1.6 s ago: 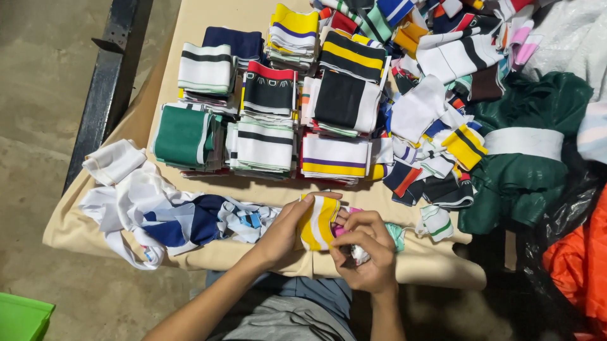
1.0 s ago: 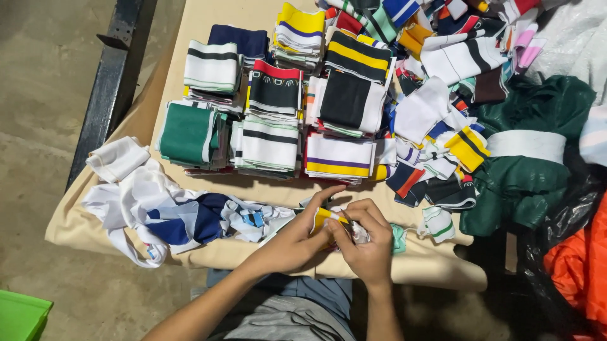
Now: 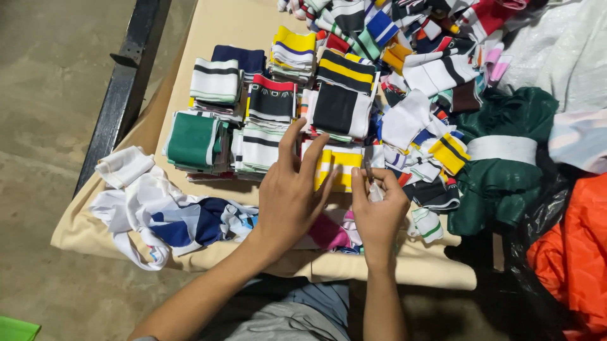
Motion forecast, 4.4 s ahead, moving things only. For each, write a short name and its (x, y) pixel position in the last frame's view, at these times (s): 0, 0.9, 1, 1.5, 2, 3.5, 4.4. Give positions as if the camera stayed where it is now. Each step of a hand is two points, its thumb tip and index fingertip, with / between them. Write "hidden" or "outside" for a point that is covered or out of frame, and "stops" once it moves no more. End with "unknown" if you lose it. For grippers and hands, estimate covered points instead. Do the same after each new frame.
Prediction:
yellow cuff with white stripe: (336, 169) (331, 160) stops
thread snips with white-wrapped handle: (374, 188) (370, 178) (375, 174) (370, 175) (369, 178) (406, 160) (414, 207)
left hand: (333, 165)/(325, 134) (329, 182)/(326, 173) (323, 174)/(324, 168) (322, 179)/(319, 170) (322, 178)/(329, 169) (364, 227)/(348, 228) (362, 232)/(355, 229)
right hand: (356, 170)/(361, 175) (355, 164)/(361, 167) (353, 159)/(359, 163) (352, 164)/(355, 173) (353, 162)/(353, 170) (401, 163)/(406, 150) (398, 191)/(398, 189)

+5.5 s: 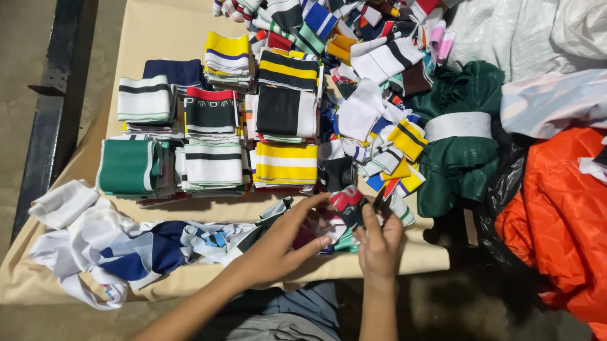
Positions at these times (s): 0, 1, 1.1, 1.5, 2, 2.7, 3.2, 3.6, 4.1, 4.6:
thread snips with white-wrapped handle: (380, 206) (342, 221) (344, 222) (343, 222) (354, 216) (345, 225) (340, 229) (336, 226) (338, 227) (228, 111)
black cuff with red band and white lettering: (349, 206) (303, 221) (304, 221) (299, 218) (306, 221) (304, 223) (304, 224) (299, 226) (295, 223) (204, 105)
left hand: (329, 242)/(330, 197) (306, 228)/(306, 216) (304, 231)/(306, 214) (309, 223)/(300, 219) (306, 225)/(299, 224) (308, 219)/(307, 217) (291, 214)/(301, 210) (300, 225)/(298, 202) (285, 227)/(264, 200) (199, 106)/(196, 104)
right hand: (366, 209)/(361, 207) (323, 221)/(325, 210) (324, 219)/(326, 210) (318, 225)/(327, 209) (338, 209)/(337, 206) (335, 221)/(334, 216) (326, 225)/(325, 223) (318, 217)/(319, 217) (315, 225)/(323, 218) (218, 114)/(227, 103)

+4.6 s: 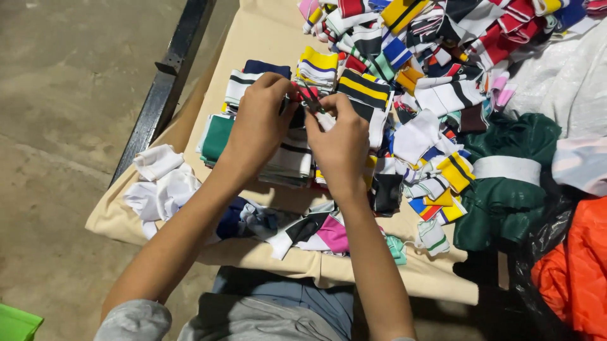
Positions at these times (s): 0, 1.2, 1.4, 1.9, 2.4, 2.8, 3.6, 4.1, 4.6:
thread snips with white-wrapped handle: (319, 111) (405, 214) (401, 215) (432, 228) (420, 235) (416, 239) (409, 247) (413, 236) (411, 231)
black cuff with gray stripe: (387, 192) (387, 192) (387, 192) (408, 212) (395, 219) (393, 219) (385, 230) (388, 226) (377, 221)
left hand: (293, 103)/(294, 101) (373, 238)/(368, 230) (372, 237)/(360, 236) (387, 230)/(386, 222) (381, 224)/(378, 211) (384, 229)/(370, 229) (383, 240)/(398, 203) (381, 228)/(379, 219) (380, 225)/(372, 223)
right hand: (311, 111)/(320, 104) (380, 206)/(395, 199) (378, 208)/(389, 200) (429, 223)/(416, 226) (415, 224)/(405, 233) (416, 225)/(407, 235) (404, 231)/(397, 238) (408, 224)/(400, 224) (396, 215)/(404, 219)

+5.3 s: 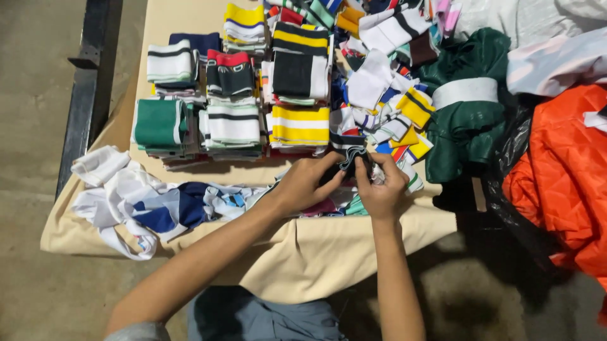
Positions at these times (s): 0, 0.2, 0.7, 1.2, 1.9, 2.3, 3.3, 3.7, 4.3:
thread snips with white-wrapped handle: (374, 170) (369, 168) (362, 170) (361, 165) (360, 166) (371, 169) (356, 30) (360, 47) (341, 67)
black cuff with gray stripe: (347, 165) (346, 164) (338, 166) (336, 164) (331, 166) (335, 169) (317, 69) (325, 99) (326, 111)
left hand: (343, 171)/(344, 164) (345, 174)/(345, 165) (342, 173)/(342, 166) (341, 171)/(340, 164) (334, 167)/(334, 160) (333, 166)/(329, 165) (297, 38)/(309, 47) (325, 81)/(329, 85) (324, 89)/(334, 95)
right hand: (360, 157)/(365, 162) (354, 157)/(360, 160) (346, 161)/(357, 161) (348, 155)/(355, 156) (353, 152)/(356, 156) (363, 154)/(362, 161) (344, 35)/(343, 20) (348, 54)/(347, 43) (336, 76)/(331, 58)

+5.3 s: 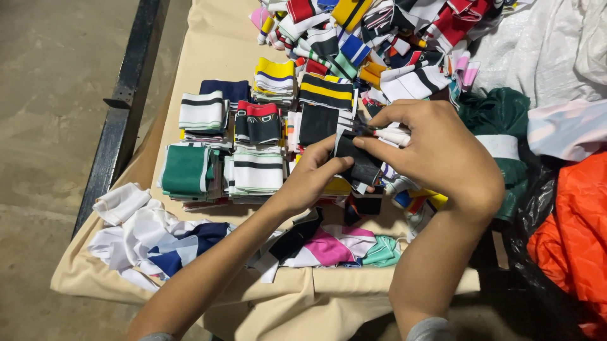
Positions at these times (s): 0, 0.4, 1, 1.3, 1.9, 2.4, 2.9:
thread snips with white-wrapped handle: (379, 134) (380, 135) (397, 129) (377, 135) (286, 172) (303, 192) (401, 144)
black cuff with gray stripe: (358, 159) (357, 160) (360, 146) (336, 144) (266, 167) (264, 168) (255, 170)
left hand: (350, 158)/(362, 149) (363, 161)/(373, 147) (362, 159)/(361, 156) (326, 158)/(321, 159) (251, 173)/(246, 170) (257, 190)/(258, 186) (398, 232)/(395, 221)
right hand: (358, 140)/(367, 128) (365, 146)/(370, 139) (384, 133)/(377, 128) (356, 143)/(355, 130) (274, 176)/(280, 169) (293, 190)/(291, 188) (396, 141)/(394, 146)

